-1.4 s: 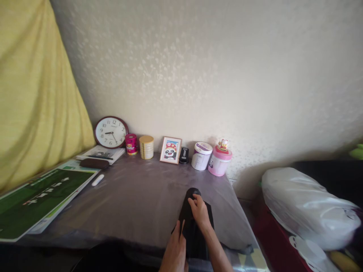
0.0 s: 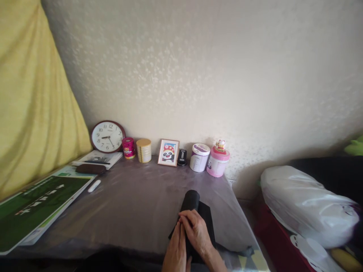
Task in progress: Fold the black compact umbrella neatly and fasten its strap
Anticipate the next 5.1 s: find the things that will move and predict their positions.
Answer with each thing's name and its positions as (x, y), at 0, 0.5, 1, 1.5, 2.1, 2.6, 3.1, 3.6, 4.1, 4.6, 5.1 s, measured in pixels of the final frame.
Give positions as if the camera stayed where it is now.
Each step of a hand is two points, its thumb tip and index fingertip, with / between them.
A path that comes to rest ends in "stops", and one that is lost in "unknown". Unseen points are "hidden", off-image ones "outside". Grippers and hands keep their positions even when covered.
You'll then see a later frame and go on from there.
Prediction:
left hand: (182, 259)/(183, 227) (182, 260)/(182, 227) (179, 268)/(181, 226) (177, 267)/(181, 225) (176, 266)/(180, 224) (177, 268)/(179, 225) (177, 266)/(178, 224) (176, 265)/(174, 220) (174, 264)/(175, 226) (173, 264)/(172, 227) (173, 264)/(171, 227)
right hand: (184, 215)/(179, 216) (186, 200)/(181, 201) (202, 208)/(199, 201) (217, 218)/(213, 214) (207, 218)/(207, 216) (194, 206)/(195, 201) (185, 206)/(186, 200) (180, 206)/(177, 210) (179, 208)/(175, 209) (183, 210)/(176, 207) (190, 194)/(188, 190)

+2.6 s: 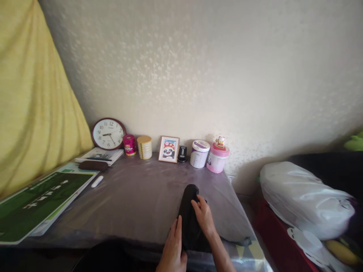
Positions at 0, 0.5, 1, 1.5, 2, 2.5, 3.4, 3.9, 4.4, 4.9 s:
left hand: (178, 257)/(180, 218) (178, 255)/(179, 217) (177, 254)/(175, 213) (176, 254)/(176, 219) (174, 253)/(173, 220) (175, 253)/(172, 220) (176, 248)/(172, 220) (175, 250)/(172, 220) stops
right hand: (194, 200)/(195, 196) (186, 200)/(187, 195) (181, 200)/(178, 204) (180, 202)/(175, 203) (183, 204)/(177, 201) (191, 189)/(188, 186) (206, 206)/(206, 206) (196, 199)/(195, 197) (187, 197)/(188, 193) (185, 198)/(187, 193)

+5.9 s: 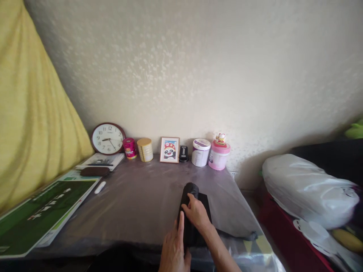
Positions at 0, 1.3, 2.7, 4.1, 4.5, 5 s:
left hand: (181, 253)/(180, 216) (183, 248)/(180, 218) (182, 244)/(177, 217) (179, 243)/(176, 213) stops
right hand: (186, 204)/(187, 194) (210, 194)/(206, 193) (192, 203)/(193, 194) (183, 202)/(183, 197) (183, 210)/(178, 204) (183, 206)/(178, 199)

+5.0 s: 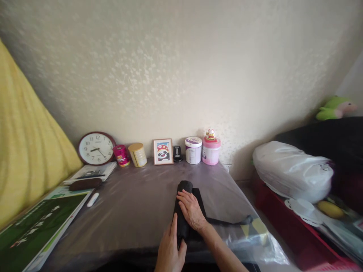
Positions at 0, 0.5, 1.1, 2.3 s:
right hand: (181, 203)/(176, 197) (184, 186)/(181, 182) (199, 193)/(196, 199) (194, 196)/(189, 193)

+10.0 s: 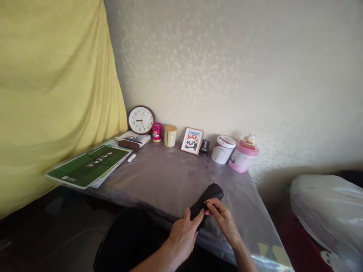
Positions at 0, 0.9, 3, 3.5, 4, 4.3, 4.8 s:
black compact umbrella: (202, 206) (201, 208) (202, 194) (206, 194) (206, 197) (212, 205) (211, 204)
left hand: (193, 232)/(203, 210) (188, 240)/(193, 206) (187, 209)/(186, 203) (190, 211)/(191, 206) (196, 219)/(197, 202) (194, 226)/(195, 199) (195, 227)/(196, 199)
right hand: (207, 204)/(204, 204) (201, 201)/(198, 195) (231, 207)/(227, 206) unknown

